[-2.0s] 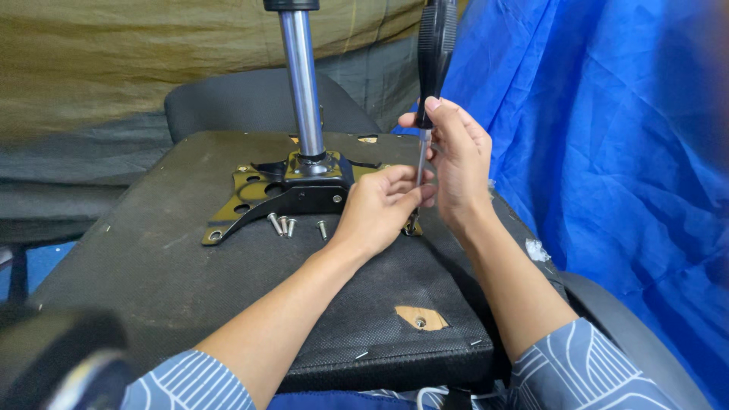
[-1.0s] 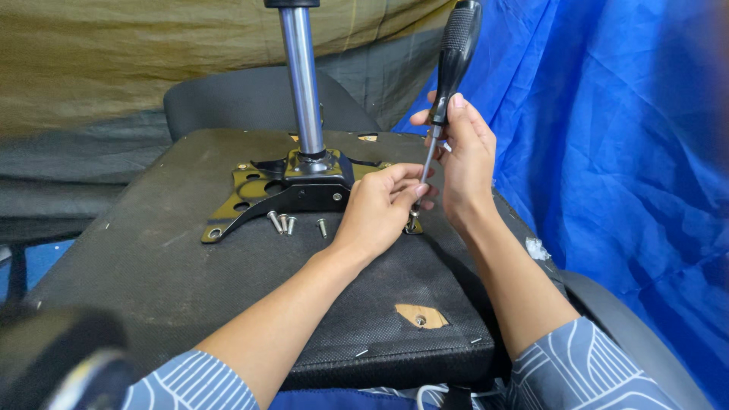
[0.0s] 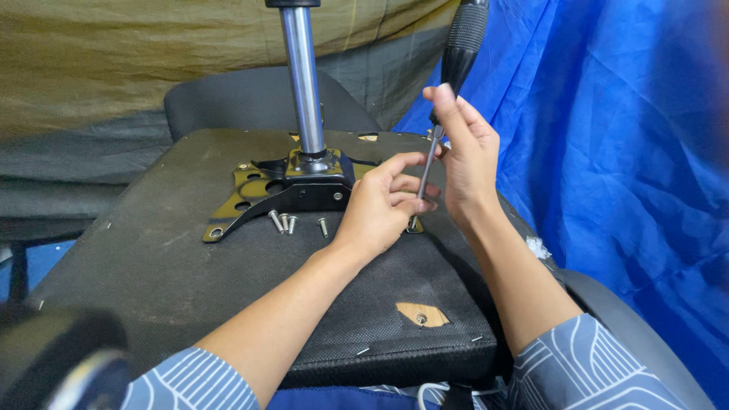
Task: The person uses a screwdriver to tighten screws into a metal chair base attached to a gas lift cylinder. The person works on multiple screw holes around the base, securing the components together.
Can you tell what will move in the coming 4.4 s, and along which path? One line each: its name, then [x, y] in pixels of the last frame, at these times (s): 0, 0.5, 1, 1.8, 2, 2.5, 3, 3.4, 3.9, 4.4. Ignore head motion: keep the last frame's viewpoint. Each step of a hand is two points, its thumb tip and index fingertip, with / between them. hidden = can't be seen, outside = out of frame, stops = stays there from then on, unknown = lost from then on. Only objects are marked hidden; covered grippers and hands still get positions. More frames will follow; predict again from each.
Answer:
black and yellow screwdriver: [445, 93] [433, 92] [437, 92] [440, 91] [436, 93] [416, 96] [437, 91] [427, 93] [424, 92] [434, 91]
left hand: [423, 203]/[433, 161] [423, 198]/[430, 172] [423, 202]/[428, 181] [424, 204]/[426, 179] [427, 207]/[435, 177] [420, 205]/[423, 190] [415, 202]/[426, 187] [417, 193]/[425, 177] [417, 198]/[418, 183] [418, 210]/[433, 180]
right hand: [446, 93]/[427, 97] [453, 94]/[423, 95] [446, 94]/[424, 93] [454, 91]/[425, 95] [457, 87]/[421, 90] [426, 97]/[414, 93] [431, 95]/[424, 94] [437, 94]/[426, 89] [433, 100]/[418, 93] [444, 94]/[430, 86]

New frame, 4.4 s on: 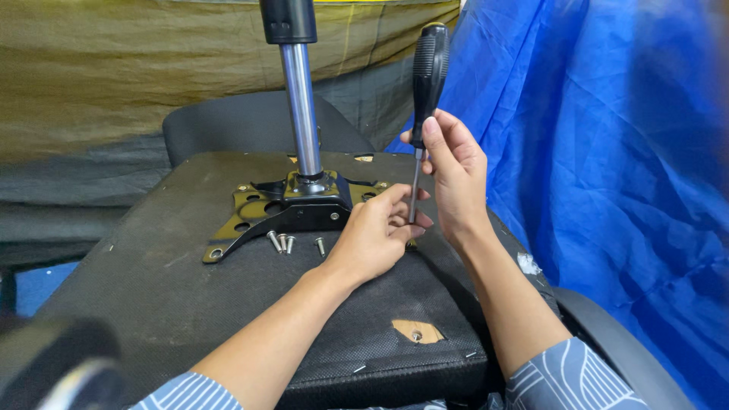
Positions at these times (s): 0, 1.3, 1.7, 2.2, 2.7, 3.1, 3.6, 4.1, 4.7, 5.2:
left hand: [411, 228]/[424, 199] [404, 224]/[412, 209] [412, 229]/[403, 218] [417, 235]/[410, 222] [419, 236]/[413, 227] [414, 226]/[418, 215] [416, 233]/[403, 225] [410, 226]/[411, 215] [415, 224]/[416, 212] [416, 230]/[405, 217]
right hand: [431, 119]/[419, 111] [447, 117]/[421, 115] [429, 119]/[430, 112] [435, 116]/[426, 119] [446, 121]/[440, 115] [429, 121]/[423, 119] [422, 122]/[420, 122] [425, 120]/[408, 115] [441, 121]/[432, 110] [442, 119]/[426, 118]

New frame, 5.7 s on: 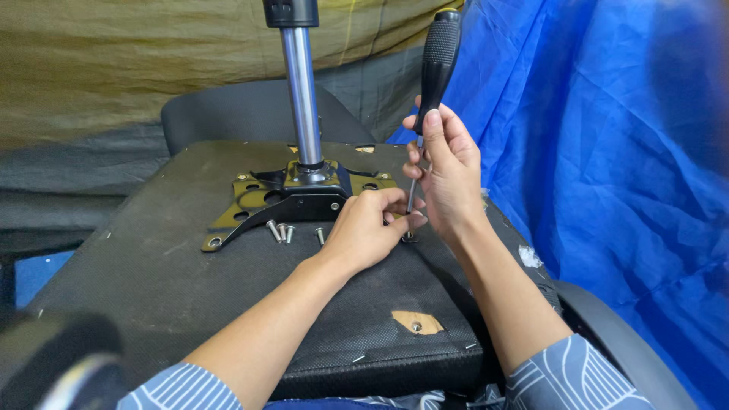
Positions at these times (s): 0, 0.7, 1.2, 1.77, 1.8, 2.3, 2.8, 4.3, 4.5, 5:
left hand: [422, 220]/[417, 208] [419, 223]/[412, 212] [418, 221]/[414, 214] [419, 226]/[407, 219] [420, 227]/[406, 219] [418, 229]/[412, 218] [418, 229]/[411, 224] [416, 230]/[412, 229] [416, 230]/[418, 218] [417, 228]/[408, 217]
right hand: [432, 112]/[418, 101] [444, 108]/[423, 109] [434, 109]/[404, 106] [438, 111]/[412, 115] [441, 111]/[409, 114] [441, 108]/[409, 114] [445, 108]/[417, 110] [432, 112]/[417, 102] [419, 118]/[408, 99] [441, 107]/[403, 111]

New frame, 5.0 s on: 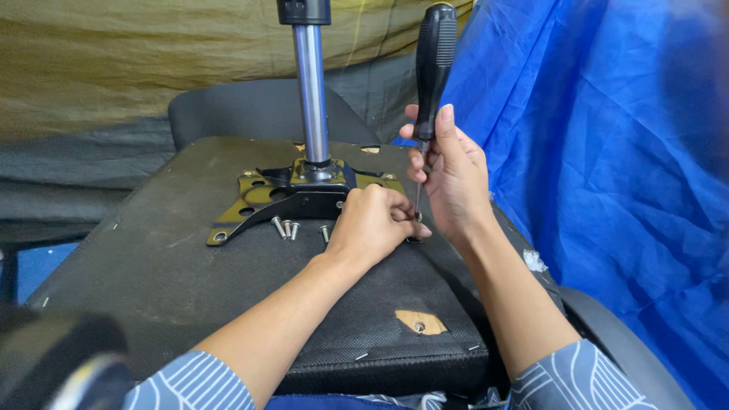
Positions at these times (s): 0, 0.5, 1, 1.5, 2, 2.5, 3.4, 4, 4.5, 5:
black and yellow screwdriver: [427, 110] [445, 112] [438, 112] [447, 112] [452, 107] [432, 109] [436, 127] [389, 78] [352, 36] [280, 76]
silver screw: [417, 222] [412, 223] [418, 223] [417, 224] [413, 223] [418, 227] [358, 224] [312, 234] [310, 212] [310, 212]
left hand: [421, 229]/[413, 218] [421, 227]/[420, 218] [427, 234]/[414, 221] [421, 230]/[414, 216] [420, 228]/[417, 222] [425, 233]/[425, 222] [367, 228]/[375, 217] [319, 247]/[335, 224] [271, 160]/[268, 131] [251, 168]/[234, 140]
right hand: [449, 108]/[411, 111] [463, 107]/[425, 116] [466, 106]/[423, 116] [474, 104]/[431, 119] [459, 110]/[446, 116] [442, 118]/[442, 107] [452, 105]/[416, 110] [386, 59]/[378, 67] [344, 29]/[341, 28] [274, 69]/[275, 75]

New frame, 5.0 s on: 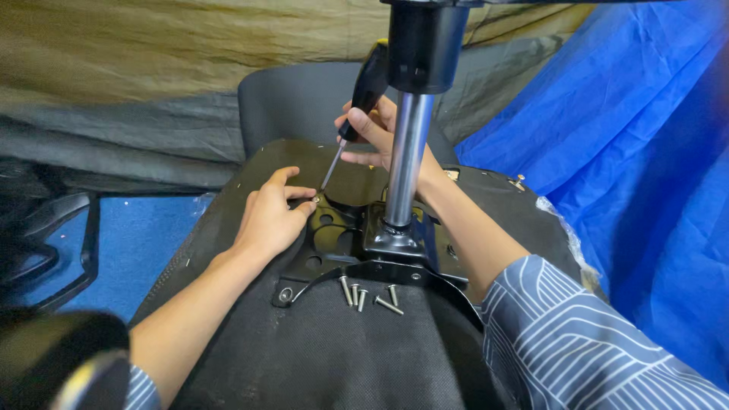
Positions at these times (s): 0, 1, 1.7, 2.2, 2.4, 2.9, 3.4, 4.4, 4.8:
black and yellow screwdriver: [357, 116] [323, 135] [321, 140] stops
silver screw: [316, 199] [308, 209] stops
left hand: [311, 204]/[295, 168] [309, 196]/[320, 190] [312, 196]/[322, 190] [311, 194]/[320, 194] [313, 190]/[324, 193] [309, 189]/[319, 193] [309, 189]/[317, 190] [308, 192]/[316, 185] [307, 193]/[321, 175]
right hand: [353, 112]/[350, 111] [317, 143]/[313, 130] [313, 157]/[311, 137] [312, 158]/[315, 136] [309, 159]/[311, 135] [310, 156]/[309, 137] [310, 150]/[310, 128] [311, 155]/[313, 144] [310, 160]/[323, 142]

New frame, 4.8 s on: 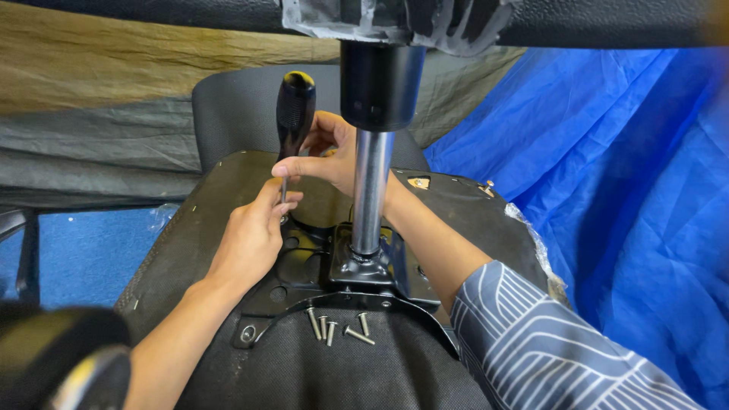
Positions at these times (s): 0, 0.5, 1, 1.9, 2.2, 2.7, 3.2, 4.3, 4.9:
left hand: [280, 203]/[295, 183] [282, 203]/[291, 189] [285, 205]/[292, 195] [285, 198]/[296, 193] [285, 202]/[294, 194] [287, 196]/[295, 188] [285, 198]/[292, 185] [287, 202]/[293, 197] [286, 201]/[290, 196]
right hand: [279, 170]/[294, 148] [285, 162]/[287, 150] [281, 169]/[283, 148] [293, 162]/[299, 143] [293, 156]/[288, 135] [292, 163]/[290, 142] [285, 164]/[285, 147] [284, 163]/[282, 145] [281, 159]/[272, 148]

